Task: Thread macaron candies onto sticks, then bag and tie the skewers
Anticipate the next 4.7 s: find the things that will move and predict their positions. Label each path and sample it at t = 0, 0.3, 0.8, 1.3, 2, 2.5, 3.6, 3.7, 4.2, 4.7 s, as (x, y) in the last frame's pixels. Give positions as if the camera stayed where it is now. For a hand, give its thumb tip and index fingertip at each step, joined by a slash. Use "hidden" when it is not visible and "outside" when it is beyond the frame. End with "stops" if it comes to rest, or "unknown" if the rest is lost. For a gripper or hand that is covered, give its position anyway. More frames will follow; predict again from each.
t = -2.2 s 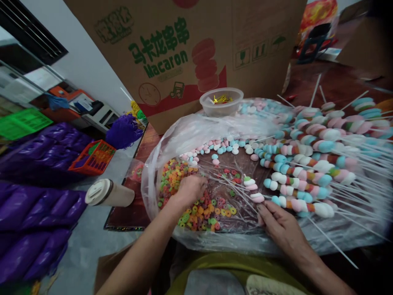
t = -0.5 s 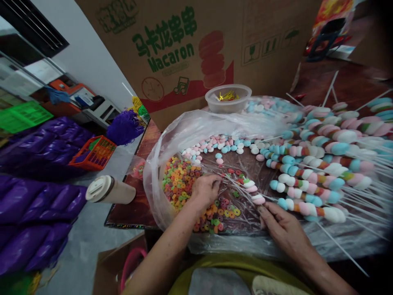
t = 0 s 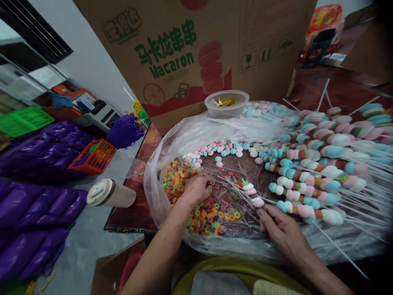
pink and white candy skewer: (252, 194) (254, 195) (224, 202) (224, 201) (243, 170) (212, 181) (235, 203) (234, 203) (230, 200) (224, 200)
left hand: (210, 185)/(213, 184) (210, 181)/(210, 181) (209, 193)/(208, 194) (215, 186)/(220, 188) (222, 158)/(221, 156) (218, 178)/(221, 179) (217, 189)/(215, 184) (218, 189)/(216, 183) (217, 199)/(222, 191) (216, 179)/(219, 184)
right hand: (258, 212)/(263, 225) (260, 213)/(265, 227) (240, 217)/(235, 220) (238, 216)/(236, 225) (245, 182)/(241, 186) (226, 191)/(220, 191) (256, 224)/(249, 220) (258, 226)/(251, 222) (255, 224)/(248, 224) (247, 220)/(240, 223)

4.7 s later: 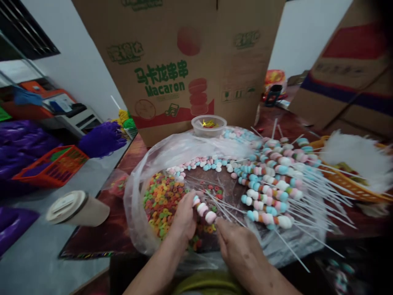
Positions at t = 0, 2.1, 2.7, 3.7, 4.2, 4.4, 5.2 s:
blue, pink and white candy skewer: hidden hidden (200, 192) (209, 204) (205, 203) (210, 204) (210, 210)
left hand: (198, 190)/(201, 195) (184, 178)/(184, 179) (197, 192)/(199, 187) (195, 202)/(197, 195) (201, 207)/(204, 201) (202, 207)/(205, 196) (186, 194)/(185, 194)
right hand: (223, 229)/(217, 232) (200, 172)/(203, 169) (202, 195)/(198, 189) (223, 221)/(213, 213) (217, 215)/(212, 218) (220, 212)/(215, 216) (216, 218)/(214, 224)

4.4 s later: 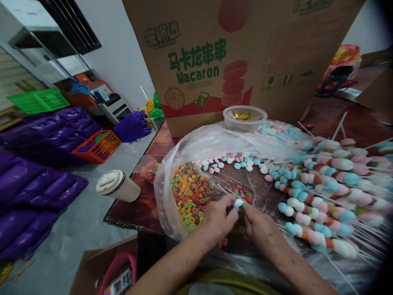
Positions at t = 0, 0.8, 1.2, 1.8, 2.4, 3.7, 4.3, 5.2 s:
blue, pink and white candy skewer: (239, 205) (239, 211) (236, 214) (240, 209) (228, 169) hidden (247, 216) (239, 219)
left hand: (231, 207)/(234, 195) (214, 190)/(212, 189) (219, 201)/(219, 201) (214, 186)/(214, 187) (215, 169)/(217, 167) (238, 201)/(236, 195) (228, 196)/(223, 191) (224, 206)/(230, 199)
right hand: (250, 215)/(243, 218) (247, 222)/(243, 227) (247, 228)/(242, 232) (249, 220)/(246, 227) (230, 175)/(225, 172) unknown

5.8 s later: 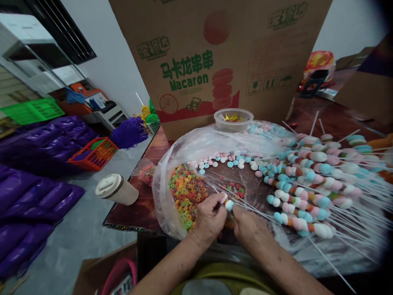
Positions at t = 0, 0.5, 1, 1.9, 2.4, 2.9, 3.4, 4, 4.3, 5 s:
blue, pink and white candy skewer: (228, 203) (228, 212) (233, 207) (234, 210) (231, 209) (227, 208) (216, 162) (224, 180) (233, 178) (238, 203)
left hand: (222, 208)/(225, 196) (226, 191)/(230, 203) (198, 188)/(200, 187) (202, 192)/(204, 192) (208, 191)/(208, 192) (220, 196)/(215, 190) unknown
right hand: (238, 218)/(231, 218) (230, 222)/(228, 230) (239, 221)/(240, 231) (242, 226)/(236, 228) (243, 223)/(236, 226) (239, 220)/(235, 226) (216, 164)/(216, 163) (223, 186)/(220, 183) (227, 189)/(226, 189) (258, 225)/(250, 229)

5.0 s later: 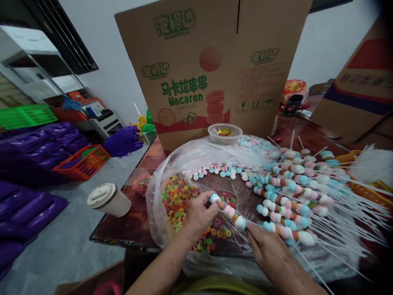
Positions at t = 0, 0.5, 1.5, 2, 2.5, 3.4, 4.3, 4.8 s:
blue, pink and white candy skewer: (229, 211) (229, 215) (219, 217) (224, 201) hidden hidden hidden hidden
white stick with blue macaron candies: hidden hidden hidden hidden hidden hidden (232, 192) (218, 216)
left hand: (217, 204)/(216, 196) (218, 212)/(225, 207) (215, 195)/(215, 202) (208, 180)/(212, 183) (198, 185)/(200, 187) (201, 199)/(199, 197) (226, 204)/(224, 200) (218, 204)/(216, 200)
right hand: (247, 232)/(240, 236) (251, 238)/(244, 240) (227, 232)/(221, 235) (254, 225)/(243, 221) (254, 211)/(249, 215) (216, 173)/(217, 172) (231, 203)/(227, 201) (229, 215)/(217, 203)

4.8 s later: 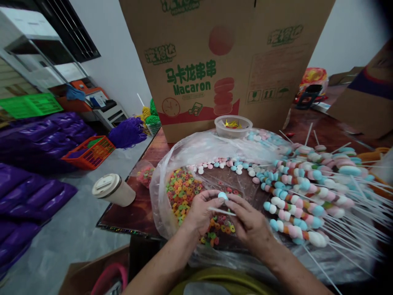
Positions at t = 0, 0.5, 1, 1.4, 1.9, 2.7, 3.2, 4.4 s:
white stick with blue macaron candies: (225, 212) (238, 197) (234, 210) (234, 210) (231, 212) (239, 219) (227, 218) (228, 215)
left hand: (225, 200)/(223, 196) (230, 208)/(226, 200) (220, 200)/(216, 193) (218, 204)/(218, 196) (217, 208)/(220, 199) (198, 196)/(200, 195) (217, 214)/(219, 211) (214, 202)/(213, 202)
right hand: (236, 212)/(224, 199) (229, 204)/(224, 202) (250, 231)/(235, 214) (254, 234)/(237, 217) (248, 233)/(236, 219) (245, 226)/(242, 232) (239, 229)/(234, 232) (237, 224)/(234, 231)

